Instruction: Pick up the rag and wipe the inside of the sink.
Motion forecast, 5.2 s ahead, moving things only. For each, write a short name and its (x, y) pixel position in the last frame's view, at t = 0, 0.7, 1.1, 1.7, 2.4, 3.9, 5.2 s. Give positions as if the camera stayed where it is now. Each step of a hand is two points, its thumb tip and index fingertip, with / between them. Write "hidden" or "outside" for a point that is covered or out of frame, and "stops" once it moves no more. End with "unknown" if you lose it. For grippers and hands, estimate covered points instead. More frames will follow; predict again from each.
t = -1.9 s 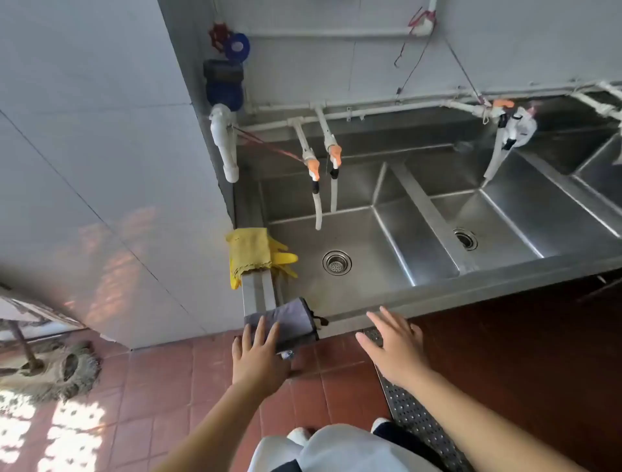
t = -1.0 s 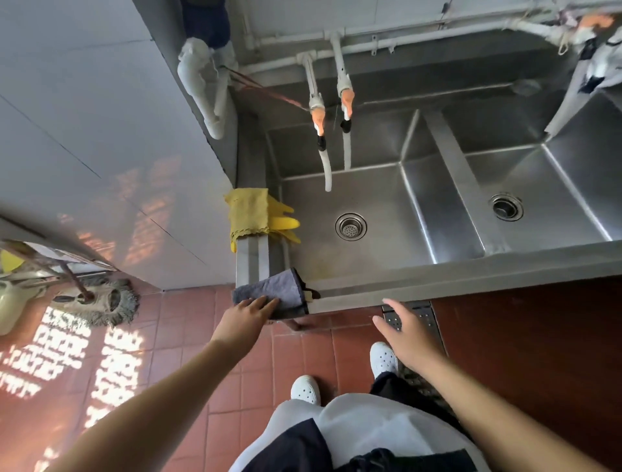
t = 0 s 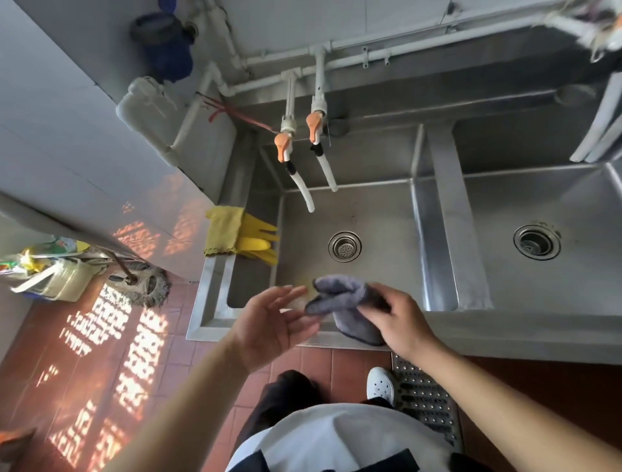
dark gray rag: (348, 306) (336, 246) (331, 252) (315, 216) (342, 195) (399, 232) (345, 178)
left hand: (296, 296)/(314, 294) (336, 240)/(342, 229) (326, 246)/(327, 239) (327, 223)/(319, 212) (357, 205)/(352, 193) (409, 255)/(415, 238) (344, 170)/(342, 175)
right hand: (356, 306)/(347, 298) (335, 219)/(326, 226) (353, 241)/(362, 235) (371, 262)/(385, 236) (372, 268)/(390, 243) (433, 190)/(439, 167) (435, 190)/(440, 169)

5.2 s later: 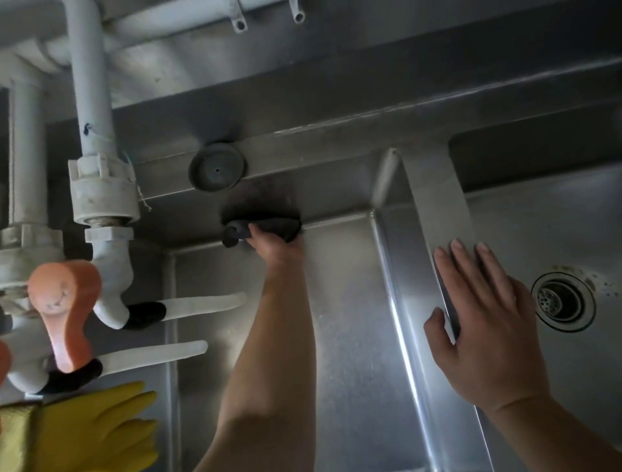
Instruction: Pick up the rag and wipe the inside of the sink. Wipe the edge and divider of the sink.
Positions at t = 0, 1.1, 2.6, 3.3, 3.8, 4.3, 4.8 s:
dark gray rag: (263, 230) (354, 256) (306, 445) outside (277, 438) (243, 380) (236, 445)
left hand: (258, 219)/(259, 219) (380, 274)/(379, 253) outside/(314, 471) outside outside outside outside
right hand: (441, 310)/(442, 253) (439, 307)/(442, 247) outside outside outside/(258, 462) (239, 429)/(234, 380) outside

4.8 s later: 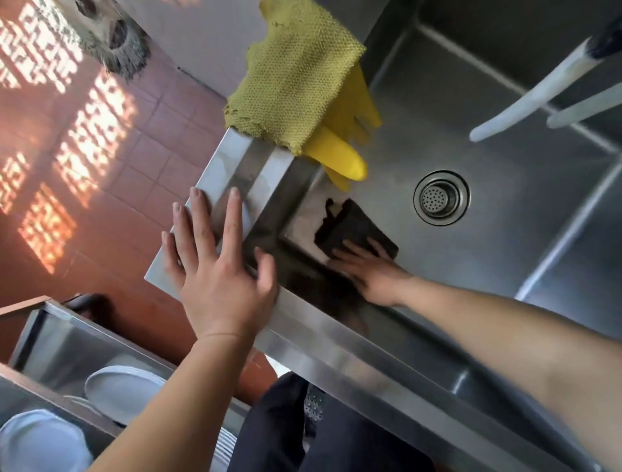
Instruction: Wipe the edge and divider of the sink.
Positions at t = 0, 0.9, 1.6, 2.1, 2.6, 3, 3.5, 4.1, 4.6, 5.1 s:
dark gray rag: (354, 236) (329, 242) (400, 144) (331, 219) (340, 269) (358, 309) (398, 375) outside outside outside
left hand: (256, 250)/(227, 193) (253, 254)/(227, 195) (250, 257)/(225, 192) (250, 258)/(226, 192) (251, 260)/(229, 194) (256, 262)/(228, 194) (262, 265)/(238, 205) (382, 436)/(396, 377) outside/(473, 434) outside
right hand: (356, 278)/(330, 256) (334, 272)/(316, 252) (355, 154)/(384, 130) (320, 239)/(309, 220) (341, 263)/(333, 260) (343, 307)/(333, 308) (355, 401)/(351, 350) outside/(483, 437) outside outside

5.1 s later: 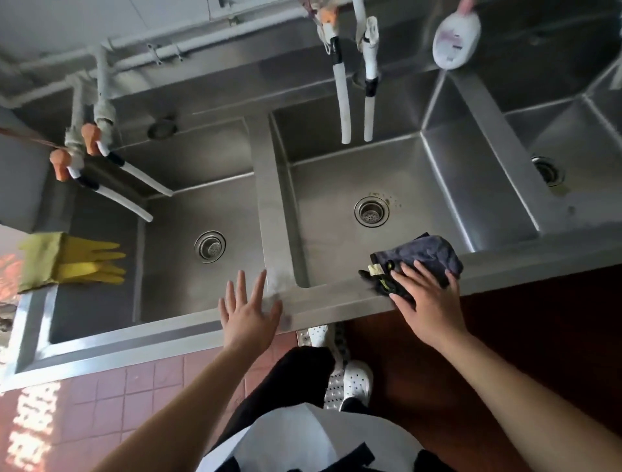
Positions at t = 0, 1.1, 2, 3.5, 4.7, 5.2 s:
dark gray rag: (416, 267) (416, 202) (355, 163) (359, 180) (428, 193) (444, 243)
left hand: (278, 298)/(262, 268) (406, 210)/(410, 195) (367, 174)/(361, 166) (368, 180)/(359, 168) (444, 200)/(440, 179) (438, 257)/(444, 250)
right hand: (393, 295)/(394, 277) (420, 184)/(413, 174) (448, 136)/(444, 112) (454, 137)/(449, 118) (455, 134)/(453, 116) (454, 193)/(443, 172)

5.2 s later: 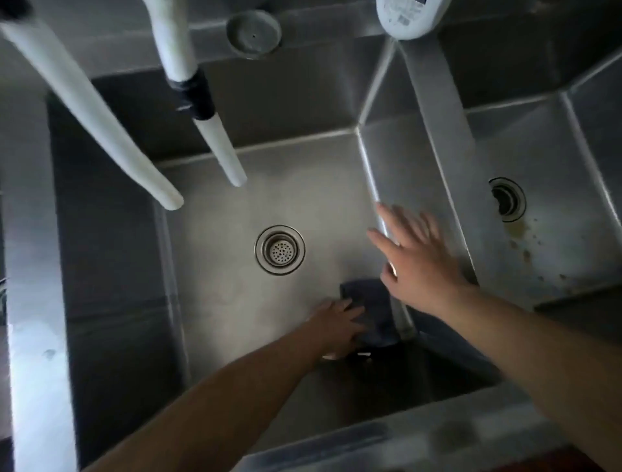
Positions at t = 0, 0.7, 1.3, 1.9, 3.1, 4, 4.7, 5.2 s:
dark gray rag: (369, 313) (363, 313) (236, 266) (229, 349) (210, 348) (181, 349) (192, 416) outside
left hand: (358, 341)/(369, 322) (121, 425)/(41, 398) (106, 426)/(35, 398) (112, 428)/(40, 398) (113, 430)/(38, 398) (110, 426)/(40, 399) (112, 427)/(42, 398) (104, 445)/(54, 408)
right hand: (386, 265)/(373, 227) (331, 314)/(371, 294) (227, 306)/(214, 274) (255, 367)/(220, 375) (231, 379)/(212, 382) (178, 295)/(171, 304) (183, 428)/(163, 427) outside

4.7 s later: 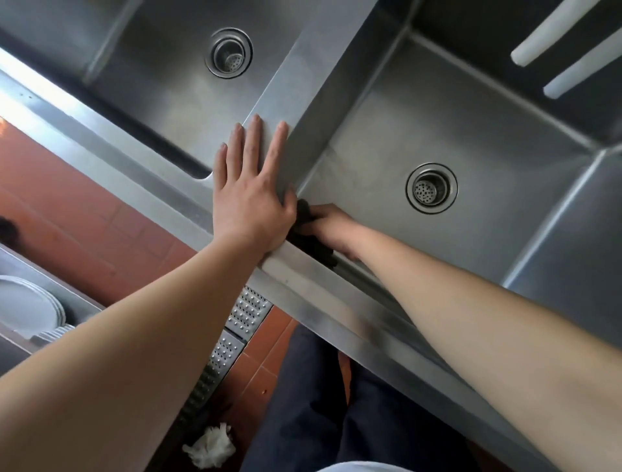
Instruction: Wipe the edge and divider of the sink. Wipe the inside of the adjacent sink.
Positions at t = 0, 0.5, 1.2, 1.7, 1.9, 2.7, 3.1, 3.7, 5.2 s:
dark gray rag: (311, 234) (336, 268) (530, 422) outside outside outside outside outside outside
left hand: (288, 187)/(278, 125) (282, 192)/(280, 139) (514, 420)/(503, 422) outside outside unknown
right hand: (300, 234)/(289, 222) (344, 289)/(349, 299) (526, 433)/(505, 407) outside outside outside unknown

